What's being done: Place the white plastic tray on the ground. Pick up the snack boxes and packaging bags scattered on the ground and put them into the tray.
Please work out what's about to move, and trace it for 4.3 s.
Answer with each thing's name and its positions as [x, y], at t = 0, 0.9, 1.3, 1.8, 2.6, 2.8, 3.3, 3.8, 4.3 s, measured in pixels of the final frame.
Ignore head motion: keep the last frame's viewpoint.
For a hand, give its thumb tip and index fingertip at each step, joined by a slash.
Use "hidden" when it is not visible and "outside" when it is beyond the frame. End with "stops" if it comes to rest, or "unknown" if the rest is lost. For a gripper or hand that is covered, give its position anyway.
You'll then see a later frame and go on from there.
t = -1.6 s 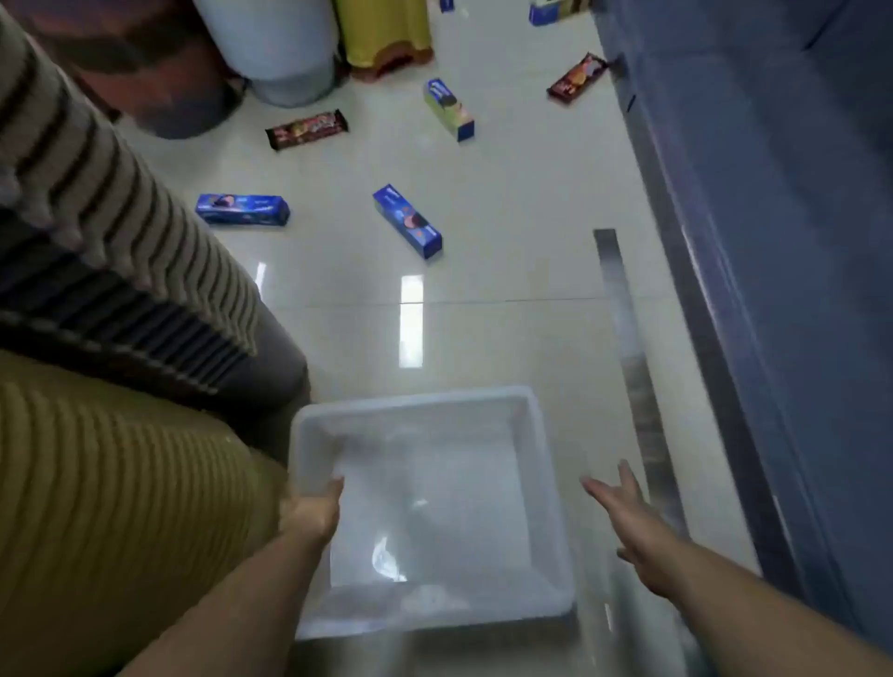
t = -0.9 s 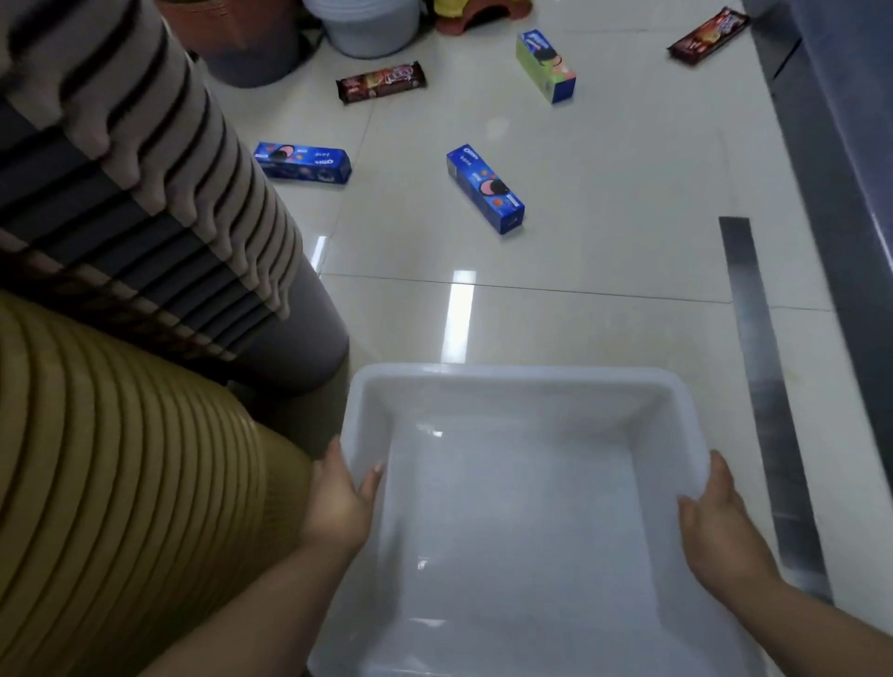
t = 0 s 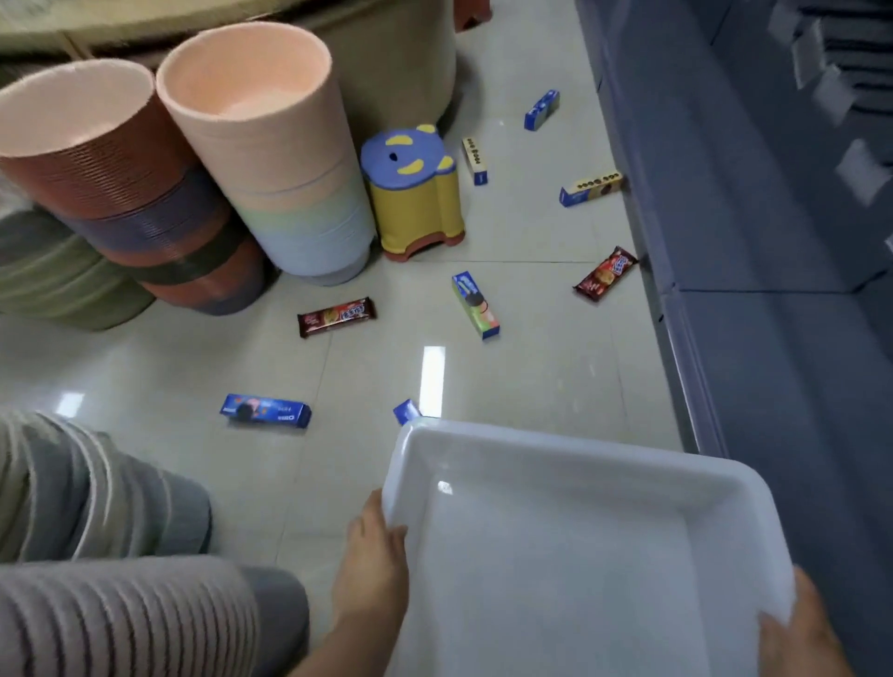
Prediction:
white plastic tray: [579, 586] [539, 406] hidden hidden [478, 396] stops
blue strawberry Oreo box: [406, 412] [406, 412] [406, 412] [393, 378] [445, 352] [448, 360] [455, 356] [449, 351] [441, 355]
green and blue Oreo box: [476, 304] [476, 304] [476, 304] [476, 304] [476, 304] [476, 304] [467, 289] [464, 283] [473, 335]
left hand: [397, 524]/[373, 487] [436, 357]/[426, 347] [398, 402]/[374, 407] [405, 351]/[387, 349] [455, 319]/[432, 317] [459, 328]/[436, 327] [461, 339]/[439, 332] [450, 323]/[444, 320] [403, 290]/[401, 296]
right hand: [746, 622]/[792, 577] [602, 370]/[616, 351] unknown

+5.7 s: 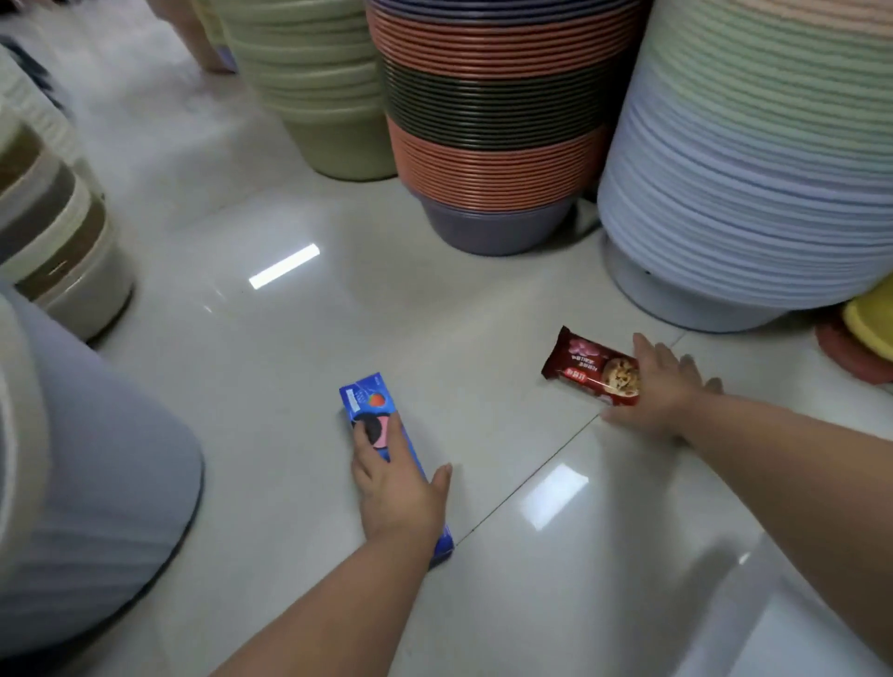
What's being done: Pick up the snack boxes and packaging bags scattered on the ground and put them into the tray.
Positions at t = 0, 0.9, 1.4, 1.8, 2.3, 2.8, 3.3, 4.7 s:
blue strawberry Oreo box: [395, 461] [572, 418] outside outside outside outside outside [811, 643]
red cookie packet: [614, 377] [722, 460] outside outside outside outside outside outside
left hand: [446, 458]/[389, 408] [715, 439]/[681, 314] outside outside outside outside outside outside
right hand: [600, 412]/[640, 332] [790, 410]/[867, 364] outside outside outside outside outside outside

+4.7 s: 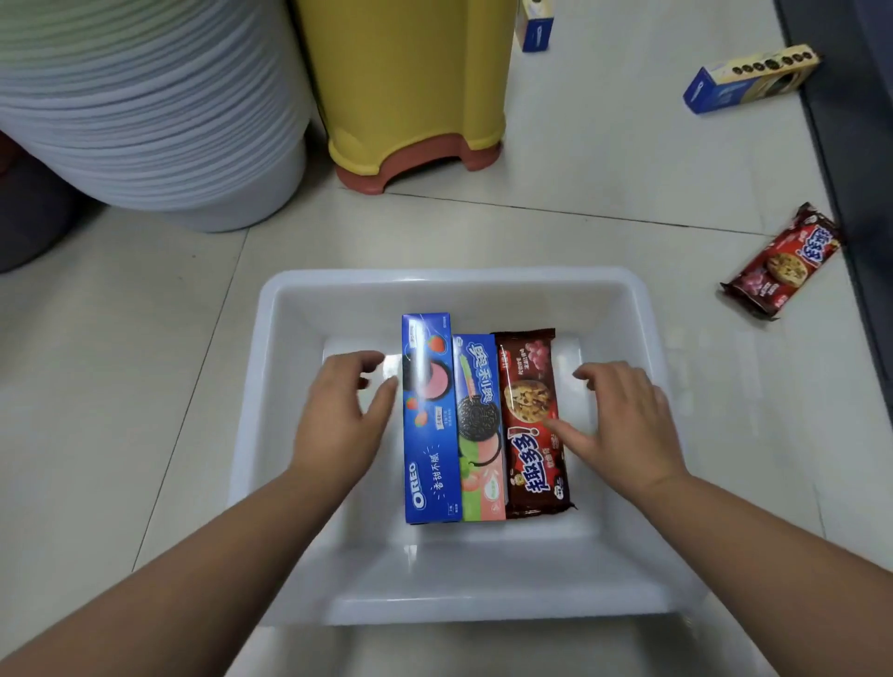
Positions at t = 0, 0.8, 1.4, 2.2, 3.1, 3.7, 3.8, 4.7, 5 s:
white plastic tray: [463, 440] [543, 375] [569, 277] [625, 208] [650, 164] stops
red cookie packet: [783, 261] [783, 261] [783, 261] [812, 245] [849, 217] [662, 258] [653, 263] [651, 237] [651, 237]
left hand: [392, 376]/[376, 353] [374, 277]/[342, 237] [459, 187]/[426, 179] [497, 153]/[477, 149] [647, 96]/[620, 82] [631, 115]/[622, 113] [629, 123]/[620, 127] outside outside
right hand: [545, 419]/[577, 374] [764, 313]/[770, 212] [717, 170]/[751, 178] [768, 135]/[754, 164] [840, 160]/outside [651, 199]/[682, 145] [637, 211]/[670, 159] outside outside

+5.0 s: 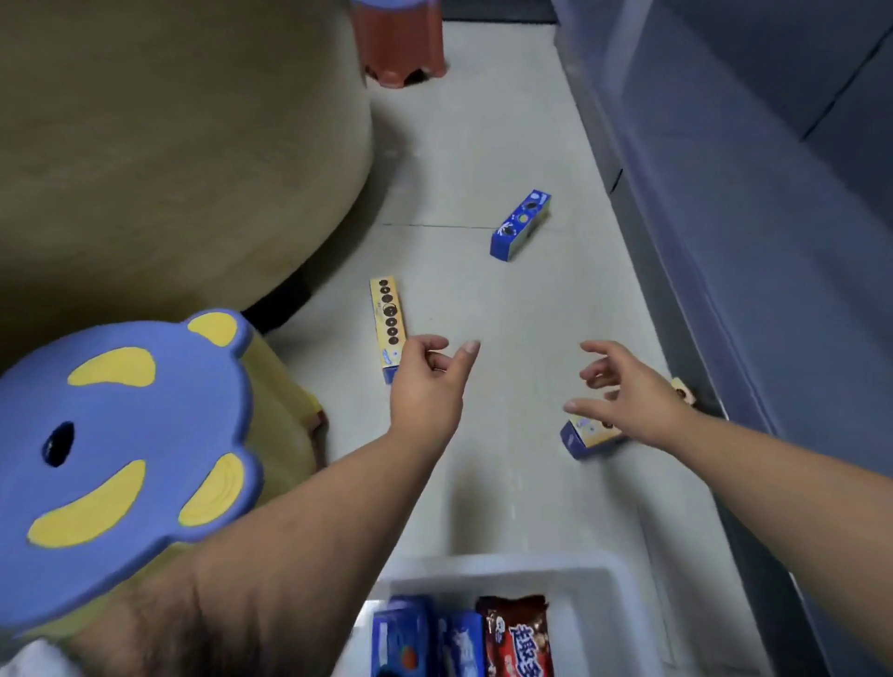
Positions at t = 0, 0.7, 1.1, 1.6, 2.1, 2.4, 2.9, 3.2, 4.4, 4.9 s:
yellow Oreo box: [621, 419] [629, 415] [563, 377] [514, 376] [524, 364] [562, 464] outside outside outside outside
yellow Oreo box: [389, 327] [389, 327] [389, 327] [388, 323] [425, 301] [430, 440] outside outside hidden hidden
left hand: [467, 338]/[448, 342] [449, 310]/[431, 321] [430, 309]/[410, 321] [416, 348]/[376, 334] [455, 339]/[426, 318] [479, 509]/[437, 461] outside outside outside outside
right hand: [560, 409]/[576, 351] [620, 437]/[583, 402] [536, 372]/[550, 356] [478, 343]/[504, 346] [490, 318]/[528, 321] [516, 398]/[566, 401] outside outside/[539, 676] outside/[354, 586] outside/[350, 597]

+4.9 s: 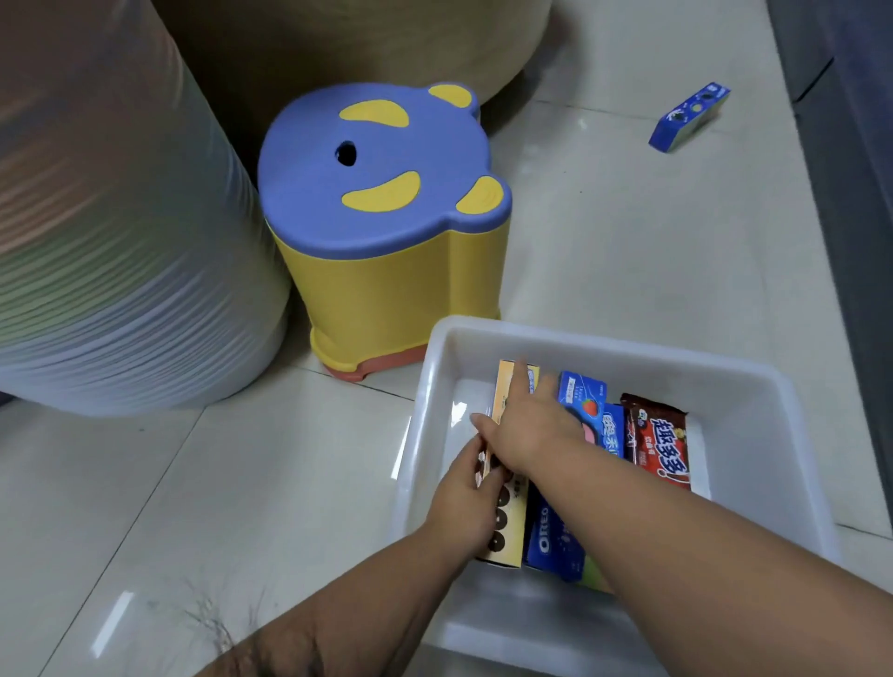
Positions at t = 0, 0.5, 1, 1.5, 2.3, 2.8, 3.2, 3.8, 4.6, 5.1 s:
yellow Oreo box: [511, 463] [515, 459] [521, 448] stops
blue Oreo box with green side: [689, 116] [689, 116] [689, 116] [689, 116] [689, 116] [699, 104] [698, 97] [736, 7] outside outside
left hand: [505, 459]/[500, 421] [514, 459]/[527, 456] [506, 434]/[494, 407] [606, 50]/[597, 67] [738, 5]/[721, 4] [716, 53]/[696, 53] [698, 61]/[666, 63] [717, 65]/[679, 73] [698, 273]/[639, 267] [699, 499]/[669, 464]
right hand: [479, 412]/[521, 360] [549, 451]/[582, 405] [589, 426]/[593, 394] [827, 71]/[833, 40] [732, 95]/[708, 62] [689, 121]/[672, 106] [668, 103]/[670, 94] [662, 16]/[668, 41] [657, 136]/[647, 178] [671, 390]/[660, 397]

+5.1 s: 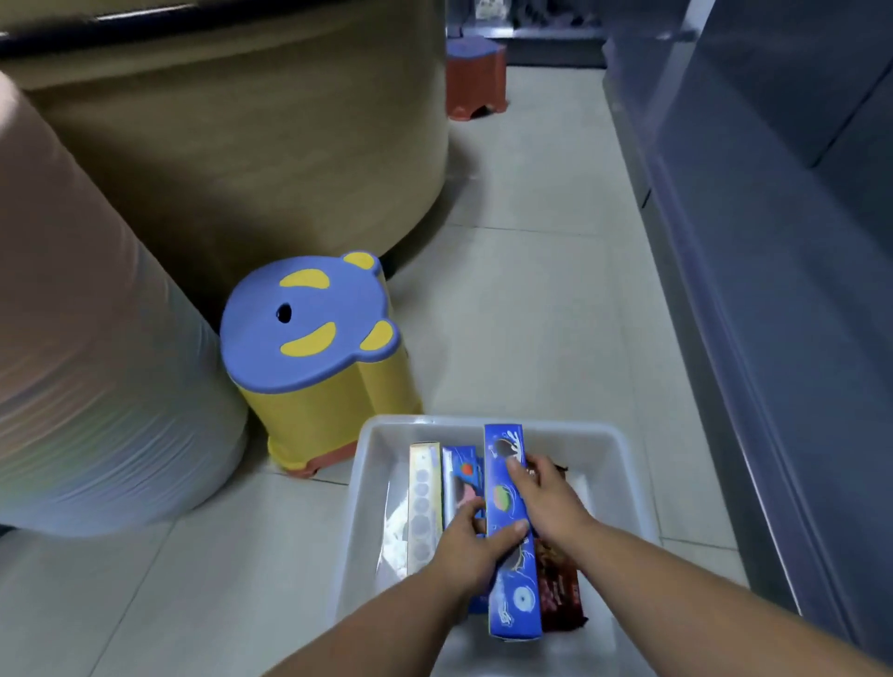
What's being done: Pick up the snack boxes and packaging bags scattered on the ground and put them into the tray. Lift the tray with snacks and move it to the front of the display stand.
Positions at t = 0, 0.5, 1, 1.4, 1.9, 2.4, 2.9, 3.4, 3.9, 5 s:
white plastic tray: [500, 551] [500, 551] [500, 551] [500, 551] [500, 551] [507, 556] [533, 552] [494, 447] hidden outside
blue Oreo box with green side: [511, 530] [512, 503] [508, 503] [501, 488] stops
left hand: [524, 532]/[508, 511] [526, 524]/[519, 513] [503, 626]/[489, 546] [465, 554]/[462, 510] [386, 489]/[363, 468] [363, 507]/[346, 500] [334, 495]/[324, 506] outside unknown
right hand: [504, 458]/[510, 462] [516, 472]/[513, 479] [509, 486]/[509, 487] [509, 485]/[507, 483] [592, 484]/[607, 455] [625, 531]/[641, 490] [677, 499]/[680, 450] outside unknown

